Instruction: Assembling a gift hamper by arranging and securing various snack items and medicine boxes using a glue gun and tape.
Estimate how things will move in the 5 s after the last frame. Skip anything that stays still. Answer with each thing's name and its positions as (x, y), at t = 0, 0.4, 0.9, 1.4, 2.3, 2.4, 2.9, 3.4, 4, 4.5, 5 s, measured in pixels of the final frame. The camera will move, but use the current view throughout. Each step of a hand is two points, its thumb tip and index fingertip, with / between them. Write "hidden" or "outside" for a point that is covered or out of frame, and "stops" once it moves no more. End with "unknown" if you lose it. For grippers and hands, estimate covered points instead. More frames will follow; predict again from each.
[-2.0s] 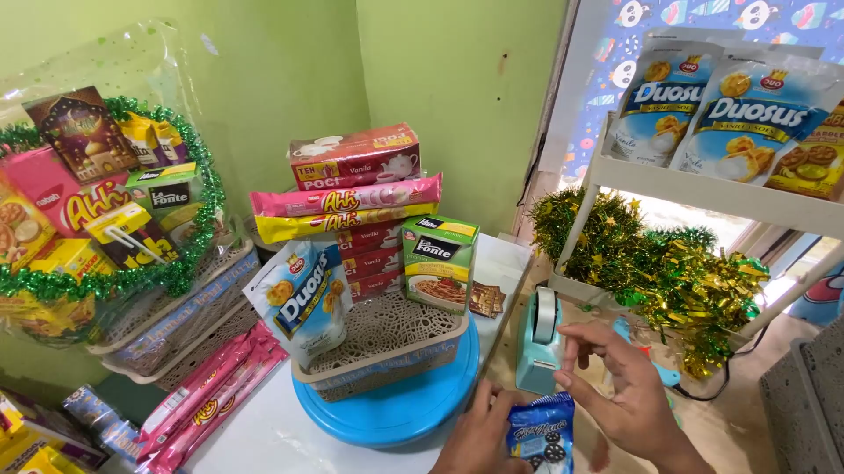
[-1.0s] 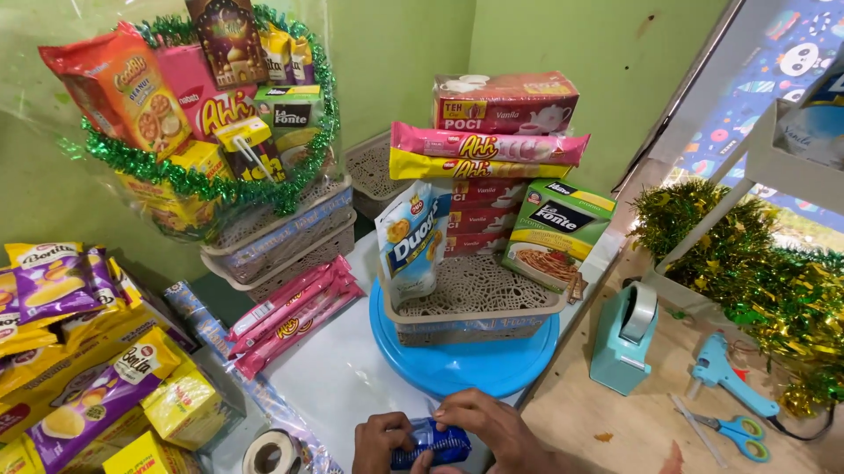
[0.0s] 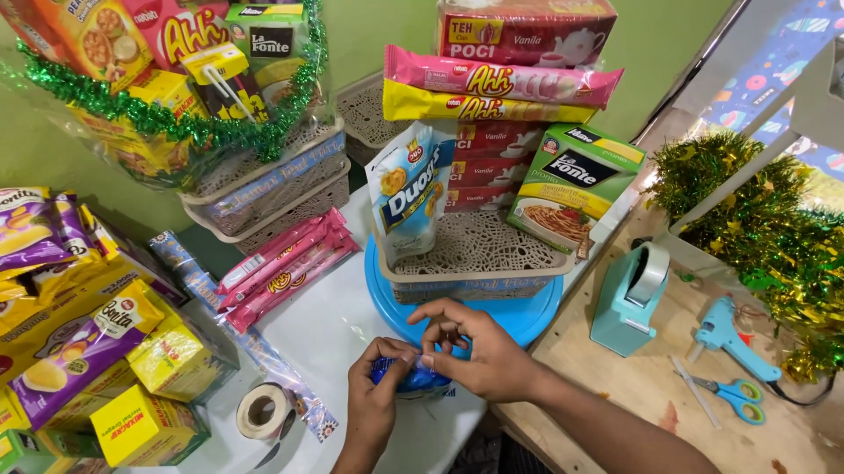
blue cookie packet: (413, 375) (416, 378) (415, 380) (413, 375) (427, 381) (441, 378) (494, 275) (488, 238) (483, 217) (477, 217) (475, 209)
left hand: (409, 354)/(408, 365) (401, 346)/(405, 371) (396, 345)/(408, 367) (403, 372)/(412, 355) (416, 361)/(422, 361) (429, 353)/(432, 355) (487, 222)/(494, 215) (482, 183)/(472, 169) (465, 236)/(443, 207) (470, 269)/(464, 237) (478, 275)/(475, 266)
right hand: (421, 359)/(409, 325) (413, 362)/(398, 333) (408, 366)/(393, 334) (412, 360)/(396, 334) (424, 361)/(415, 328) (440, 355)/(429, 315) (508, 217)/(511, 216) (503, 174)/(512, 177) (494, 164)/(499, 160) (485, 162)/(496, 162) (480, 152)/(496, 155)

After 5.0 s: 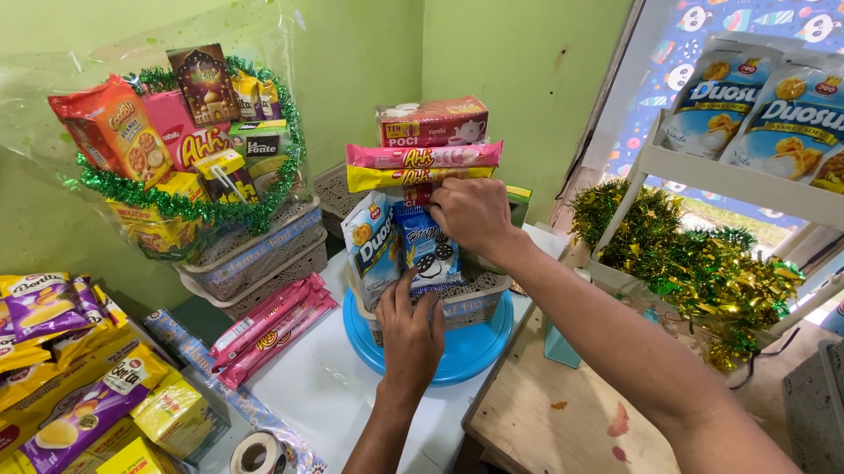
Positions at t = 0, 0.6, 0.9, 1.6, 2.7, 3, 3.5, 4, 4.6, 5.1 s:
left hand: (438, 301)/(434, 295) (437, 305)/(437, 300) (436, 305)/(435, 299) (436, 304)/(436, 300) (437, 302)/(434, 301) (436, 304)/(435, 301) (434, 303)/(434, 299) (434, 302)/(434, 300) (488, 337)/(486, 330) (564, 327)/(548, 306)
right hand: (427, 208)/(440, 209) (434, 195)/(446, 195) (426, 197)/(444, 198) (422, 201)/(438, 204) (446, 247)/(413, 216) (447, 247)/(414, 218) (448, 242)/(419, 218) (445, 242)/(423, 218) (492, 388)/(500, 387) (579, 363)/(580, 372)

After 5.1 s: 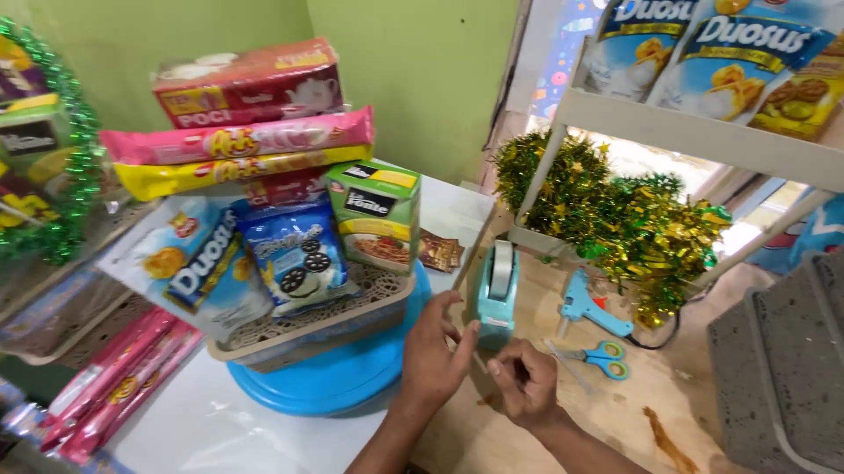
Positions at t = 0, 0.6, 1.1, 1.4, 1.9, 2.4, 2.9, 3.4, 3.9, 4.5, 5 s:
left hand: (477, 322)/(460, 295) (500, 306)/(494, 296) (500, 278)/(489, 273) (497, 275)/(487, 281) (497, 275)/(487, 283) (499, 273)/(488, 281) (507, 281)/(493, 285) (499, 308)/(494, 284) (493, 295)/(497, 286) (499, 311)/(502, 303) (505, 323)/(502, 314)
right hand: (495, 363)/(498, 370) (506, 335)/(505, 306) (495, 329)/(509, 294) (492, 329)/(506, 295) (489, 330)/(501, 299) (486, 330)/(498, 297) (495, 332)/(503, 299) (501, 340)/(503, 298) (505, 330)/(511, 303) (494, 331)/(513, 299) (494, 332)/(505, 303)

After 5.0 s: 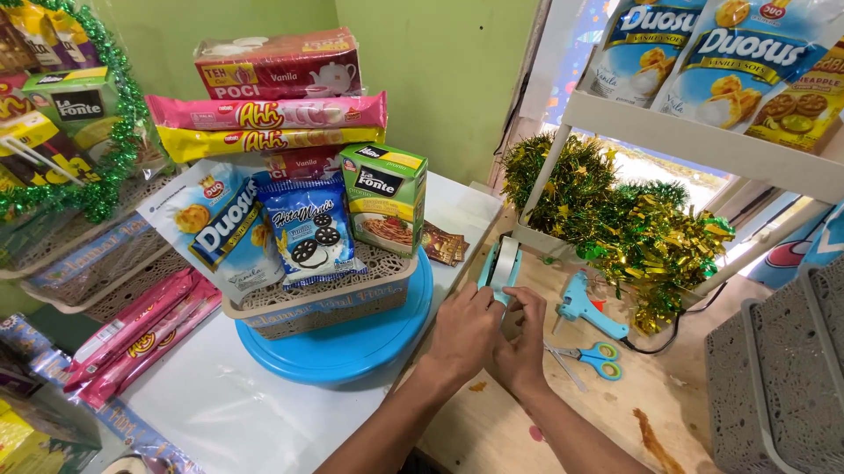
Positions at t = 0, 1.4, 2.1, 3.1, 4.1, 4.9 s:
strip of clear tape: (501, 300) (487, 316) stops
left hand: (501, 312)/(499, 303) (485, 319)/(474, 318) (487, 313)/(491, 323) (484, 315)/(482, 330) stops
right hand: (490, 318)/(502, 292) (486, 315)/(486, 307) stops

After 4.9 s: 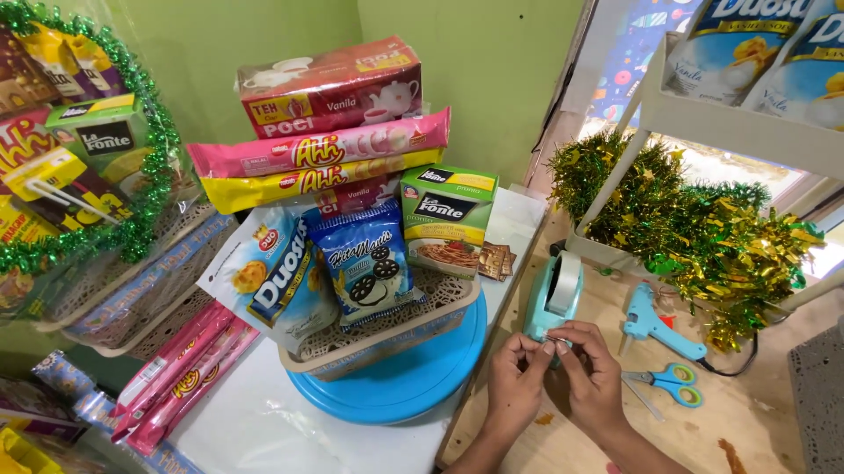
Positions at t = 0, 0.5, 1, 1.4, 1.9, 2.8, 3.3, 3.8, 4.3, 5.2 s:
strip of clear tape: (554, 342) (554, 351) (556, 348) (557, 344) (557, 345) (557, 342) (559, 346) (560, 343) (552, 349) (415, 337)
left hand: (551, 342)/(542, 359) (552, 346)/(552, 359) (555, 346)/(551, 359) (553, 345)/(553, 360) (552, 348)/(552, 362) (553, 343)/(546, 363) (552, 349)/(550, 366) (553, 346)/(555, 358) (548, 358)/(542, 369) (402, 352)/(409, 353)
right hand: (560, 345)/(549, 334) (563, 356)/(557, 334) (563, 349)/(558, 335) (565, 346)/(559, 331) (567, 346)/(557, 332) (567, 342)/(555, 331) (570, 346)/(559, 328) (574, 343)/(556, 332) (576, 348)/(569, 328) (416, 344)/(412, 294)

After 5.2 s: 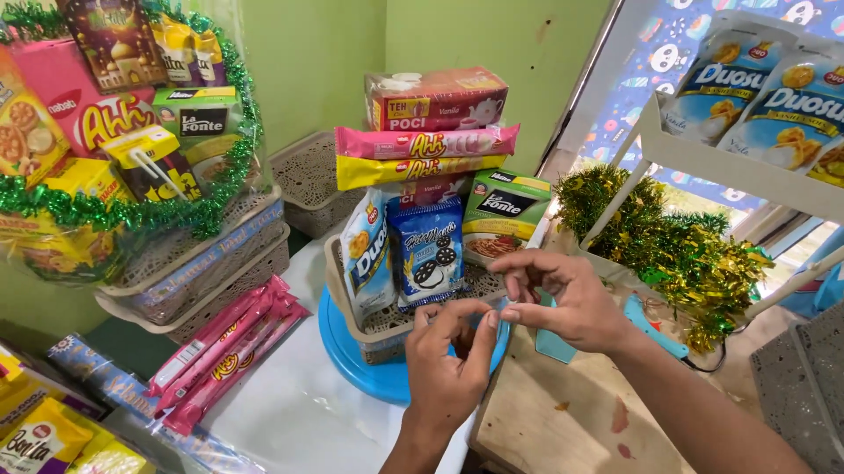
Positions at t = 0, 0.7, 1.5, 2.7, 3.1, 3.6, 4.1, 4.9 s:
strip of clear tape: (498, 305) (436, 205) (420, 205) hidden hidden hidden hidden hidden
left hand: (495, 314)/(494, 318) (454, 294)/(450, 273) (463, 302)/(428, 263) stops
right hand: (499, 311)/(488, 273) (442, 204)/(442, 203) (427, 201)/(429, 202) (418, 206)/(440, 197) (424, 202)/(444, 197) (429, 214)/(431, 208) (440, 209)/(438, 218) (440, 216)/(440, 214)

